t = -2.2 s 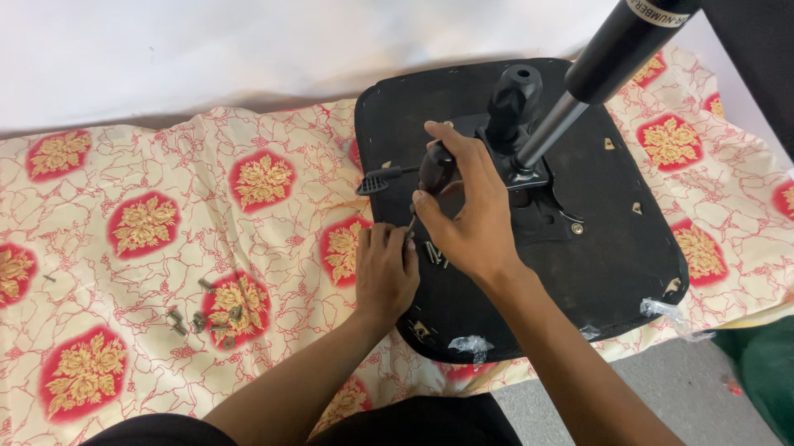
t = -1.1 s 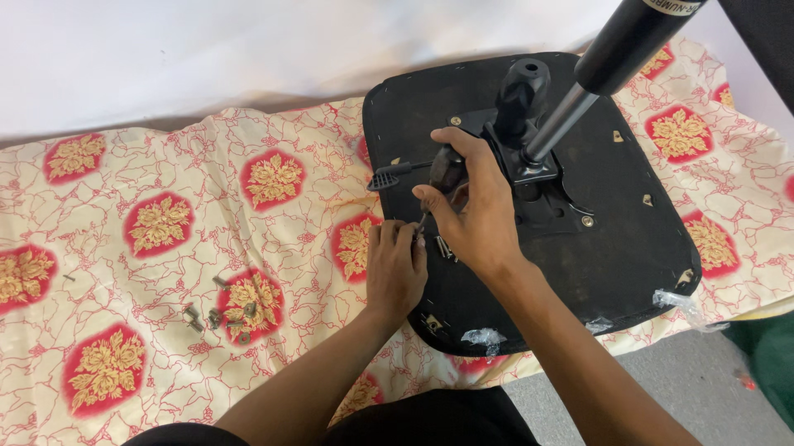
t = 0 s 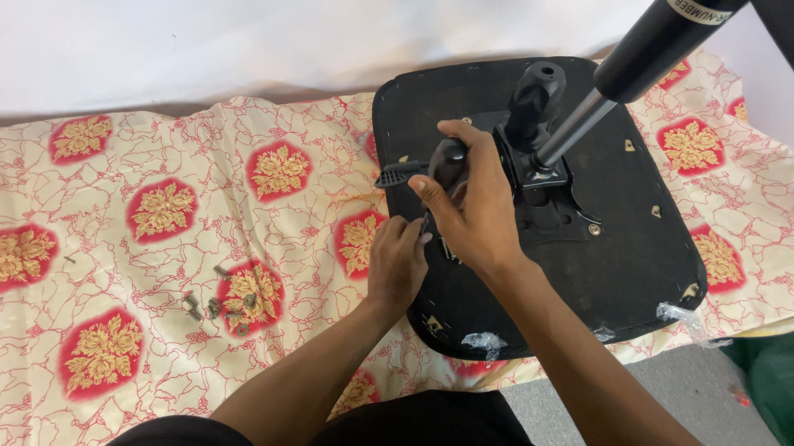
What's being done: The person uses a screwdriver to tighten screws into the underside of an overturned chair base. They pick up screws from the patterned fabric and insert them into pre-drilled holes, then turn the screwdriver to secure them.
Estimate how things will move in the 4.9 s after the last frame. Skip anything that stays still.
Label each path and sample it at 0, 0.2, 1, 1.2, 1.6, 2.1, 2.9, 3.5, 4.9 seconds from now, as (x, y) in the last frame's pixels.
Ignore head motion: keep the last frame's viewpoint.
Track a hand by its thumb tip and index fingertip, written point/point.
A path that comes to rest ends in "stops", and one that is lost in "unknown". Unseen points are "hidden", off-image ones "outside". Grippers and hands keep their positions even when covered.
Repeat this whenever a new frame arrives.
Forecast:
right hand: (414, 183)/(449, 127) (425, 188)/(443, 122) (427, 201)/(447, 123) (420, 189)/(437, 126) (407, 187)/(450, 143) (421, 198)/(437, 121) (422, 192)/(430, 127) (426, 190)/(436, 126) (405, 199)/(437, 149)

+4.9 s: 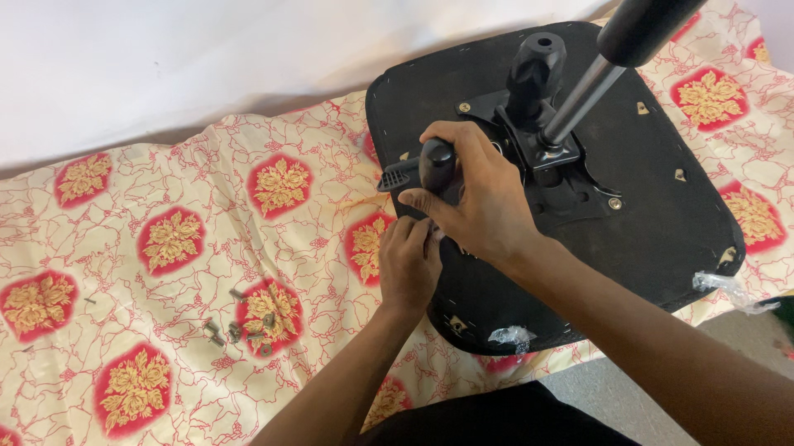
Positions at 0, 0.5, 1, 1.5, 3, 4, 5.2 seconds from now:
black-handled screwdriver: (435, 177) (439, 177) (456, 180) (452, 176) (436, 182) (448, 189) (448, 192)
right hand: (402, 198)/(428, 141) (431, 202)/(431, 117) (427, 190)/(451, 138) (438, 190)/(433, 121) (424, 203)/(435, 157) (452, 198)/(445, 179) (476, 191)/(447, 183)

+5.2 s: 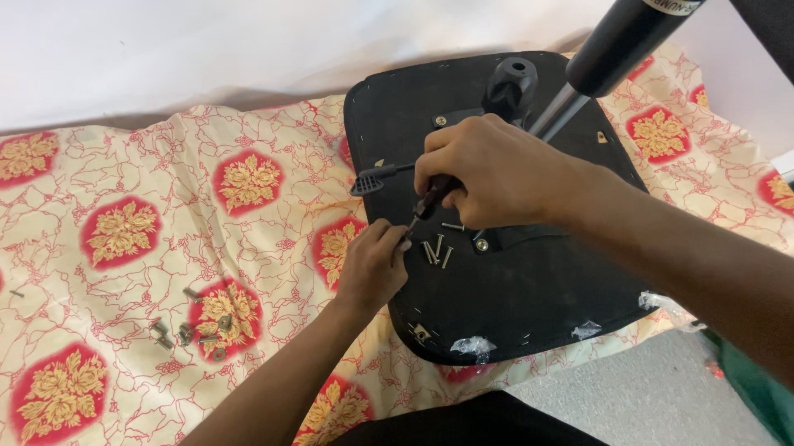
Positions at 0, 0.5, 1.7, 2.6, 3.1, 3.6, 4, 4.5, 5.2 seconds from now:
black-handled screwdriver: (429, 201) (435, 197) (416, 204) (427, 205) (435, 202) (456, 173) (413, 192) (412, 199) (425, 191)
left hand: (406, 242)/(405, 234) (408, 238)/(403, 229) (406, 237)/(400, 233) (402, 242)/(404, 233) (402, 239)/(404, 229) (403, 233)/(399, 231) (403, 232)/(399, 227) (272, 253)/(268, 244) (219, 283)/(213, 267)
right hand: (456, 202)/(429, 192) (438, 200)/(446, 186) (441, 220)/(396, 177) (436, 213)/(429, 193) (433, 200)/(459, 178) (492, 162)/(495, 162) (440, 199)/(444, 191) (431, 220)/(435, 192) (441, 214)/(446, 190)

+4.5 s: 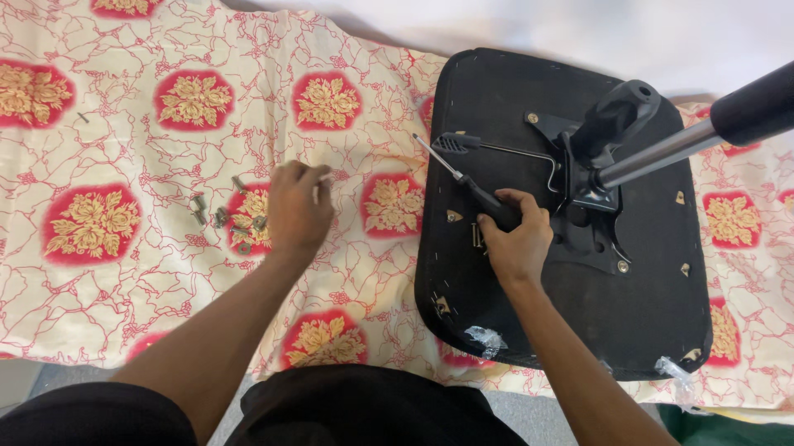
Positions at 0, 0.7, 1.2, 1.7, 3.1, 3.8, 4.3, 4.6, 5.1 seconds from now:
black-handled screwdriver: (475, 191) (490, 189) (497, 184) (500, 182) (537, 82) (524, 72) (509, 58) (522, 67) (523, 68)
left hand: (325, 181)/(326, 171) (263, 187)/(264, 170) (460, 231)/(465, 213) (469, 238)/(476, 227) (455, 132)/(461, 124) (460, 130)/(467, 125) (465, 129)/(466, 119) (463, 133)/(467, 128) (468, 136)/(470, 129)
right hand: (483, 218)/(500, 194) (496, 216)/(510, 197) (504, 207)/(518, 190) (508, 205)/(524, 184) (541, 68)/(578, 44) (515, 55)/(561, 33) (521, 55)/(515, 5) (526, 58)/(546, 23) (506, 48)/(538, 16)

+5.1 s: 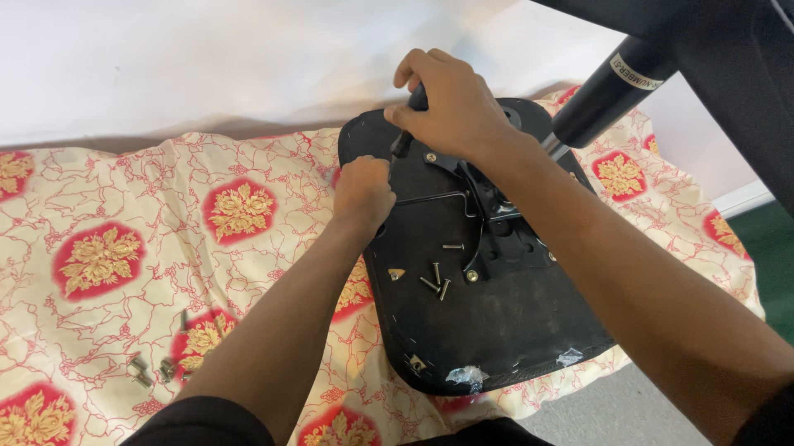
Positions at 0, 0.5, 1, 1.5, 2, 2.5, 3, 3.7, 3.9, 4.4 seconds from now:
left hand: (386, 188)/(385, 181) (389, 184)/(383, 178) (397, 181)/(388, 163) (380, 180)/(374, 172) (374, 181)/(372, 173) (376, 184)/(367, 171) (368, 178)/(366, 179) (375, 185)/(373, 180) stops
right hand: (388, 116)/(403, 83) (401, 132)/(413, 111) (420, 135)/(403, 107) (401, 127)/(442, 110) (403, 130)/(413, 98) (407, 125)/(420, 98) (410, 129)/(419, 100) (400, 127)/(413, 99) stops

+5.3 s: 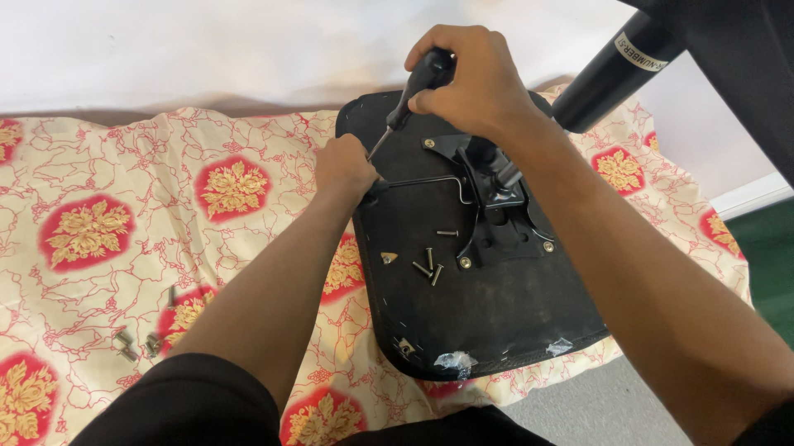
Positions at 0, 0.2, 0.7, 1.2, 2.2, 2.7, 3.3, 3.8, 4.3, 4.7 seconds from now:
black-handled screwdriver: (406, 108) (435, 114) (455, 152) (458, 154) (430, 111) (408, 113) (399, 111) (395, 110) stops
left hand: (373, 174)/(364, 163) (366, 169)/(361, 159) (371, 168)/(363, 154) (373, 165)/(369, 156) (368, 163)/(366, 157) (369, 169)/(362, 159) (368, 168)/(362, 160) (367, 164)/(362, 159) (362, 157)/(364, 152) (364, 156)/(363, 151)
right hand: (417, 102)/(414, 67) (444, 106)/(455, 76) (462, 153)/(477, 129) (460, 158)/(475, 133) (438, 99)/(460, 59) (405, 102)/(423, 58) (389, 99)/(410, 60) (377, 96)/(417, 62) (380, 80)/(414, 56) (379, 83)/(406, 54)

